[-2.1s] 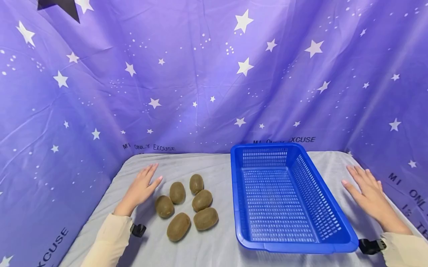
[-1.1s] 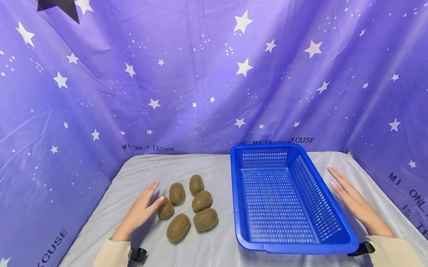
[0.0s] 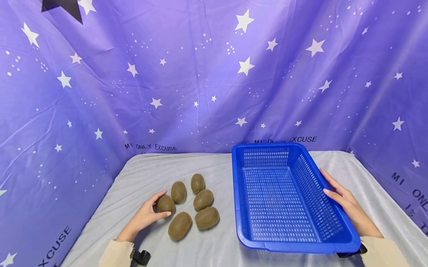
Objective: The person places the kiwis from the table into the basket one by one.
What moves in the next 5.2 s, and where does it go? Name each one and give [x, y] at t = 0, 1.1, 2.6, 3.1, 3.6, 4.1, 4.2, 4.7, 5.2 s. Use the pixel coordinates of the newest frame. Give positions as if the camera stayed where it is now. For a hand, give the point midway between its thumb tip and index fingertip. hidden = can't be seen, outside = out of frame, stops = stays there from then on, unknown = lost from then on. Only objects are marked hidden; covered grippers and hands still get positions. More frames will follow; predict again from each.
brown kiwi: [166, 205] [170, 198] [206, 184] [223, 179] [232, 175] [241, 173] stops
left hand: [170, 203] [175, 197] [212, 182] [229, 177] [238, 172] [247, 170] [249, 171] stops

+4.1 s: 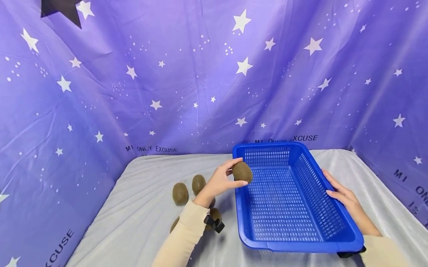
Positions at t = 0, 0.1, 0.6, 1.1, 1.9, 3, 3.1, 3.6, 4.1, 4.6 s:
brown kiwi: [242, 173] [243, 173] [245, 173] [245, 173] [245, 173] [291, 186] stops
left hand: [248, 170] [249, 171] [252, 171] [252, 171] [252, 172] [209, 175] [204, 175] [190, 181] [183, 185] [180, 189]

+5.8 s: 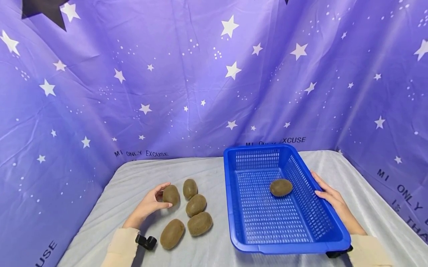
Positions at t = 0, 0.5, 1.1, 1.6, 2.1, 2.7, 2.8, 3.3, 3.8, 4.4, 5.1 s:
brown kiwi: [171, 197] [173, 190] [187, 188] [196, 184] [211, 179] [225, 176] [227, 176] [234, 173] [237, 174] [250, 172] [250, 172]
left hand: [173, 195] [175, 190] [189, 186] [200, 182] [214, 178] [227, 175] [229, 174] [236, 173] [241, 172] [239, 173] [218, 177]

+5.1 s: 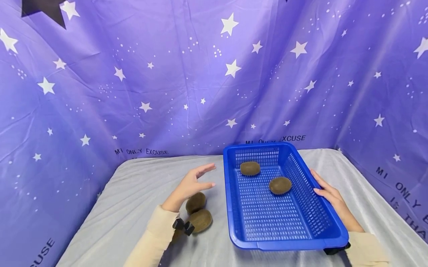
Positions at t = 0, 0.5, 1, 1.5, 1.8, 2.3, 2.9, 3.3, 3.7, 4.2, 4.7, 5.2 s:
brown kiwi: [177, 234] [177, 234] [177, 234] [177, 234] [177, 234] [170, 231] [172, 232] [173, 230] [174, 227] [179, 219] [187, 210] [197, 202]
left hand: [218, 175] [201, 191] [187, 204] [179, 212] [176, 220] [175, 228] [176, 230] [176, 229] [178, 225] [183, 215] [191, 207] [200, 196]

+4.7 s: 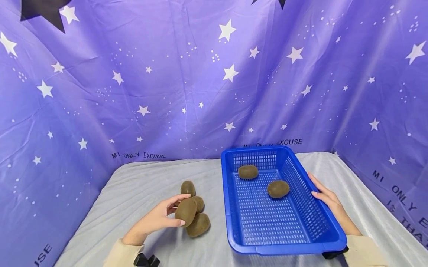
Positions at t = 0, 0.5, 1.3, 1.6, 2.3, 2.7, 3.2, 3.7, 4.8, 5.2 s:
brown kiwi: [186, 212] [195, 203] [221, 189] [228, 186] [235, 183] [256, 203] stops
left hand: [190, 210] [198, 200] [224, 186] [232, 183] [240, 180] [238, 181] [218, 184] [198, 183] [191, 186] [192, 188]

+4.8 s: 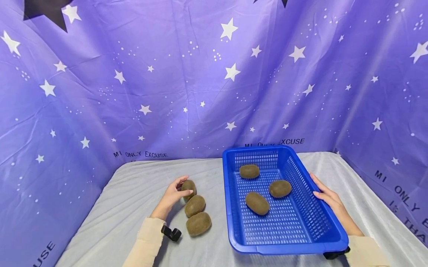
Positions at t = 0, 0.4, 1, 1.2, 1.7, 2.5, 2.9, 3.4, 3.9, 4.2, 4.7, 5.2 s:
brown kiwi: [189, 189] [189, 189] [188, 188] [188, 186] [193, 181] [208, 181] [219, 182] [229, 183] [232, 183] [235, 184] [243, 200] [243, 200]
left hand: [192, 185] [193, 187] [192, 185] [192, 182] [198, 178] [213, 177] [224, 179] [235, 180] [239, 179] [242, 182] [239, 182] [216, 187]

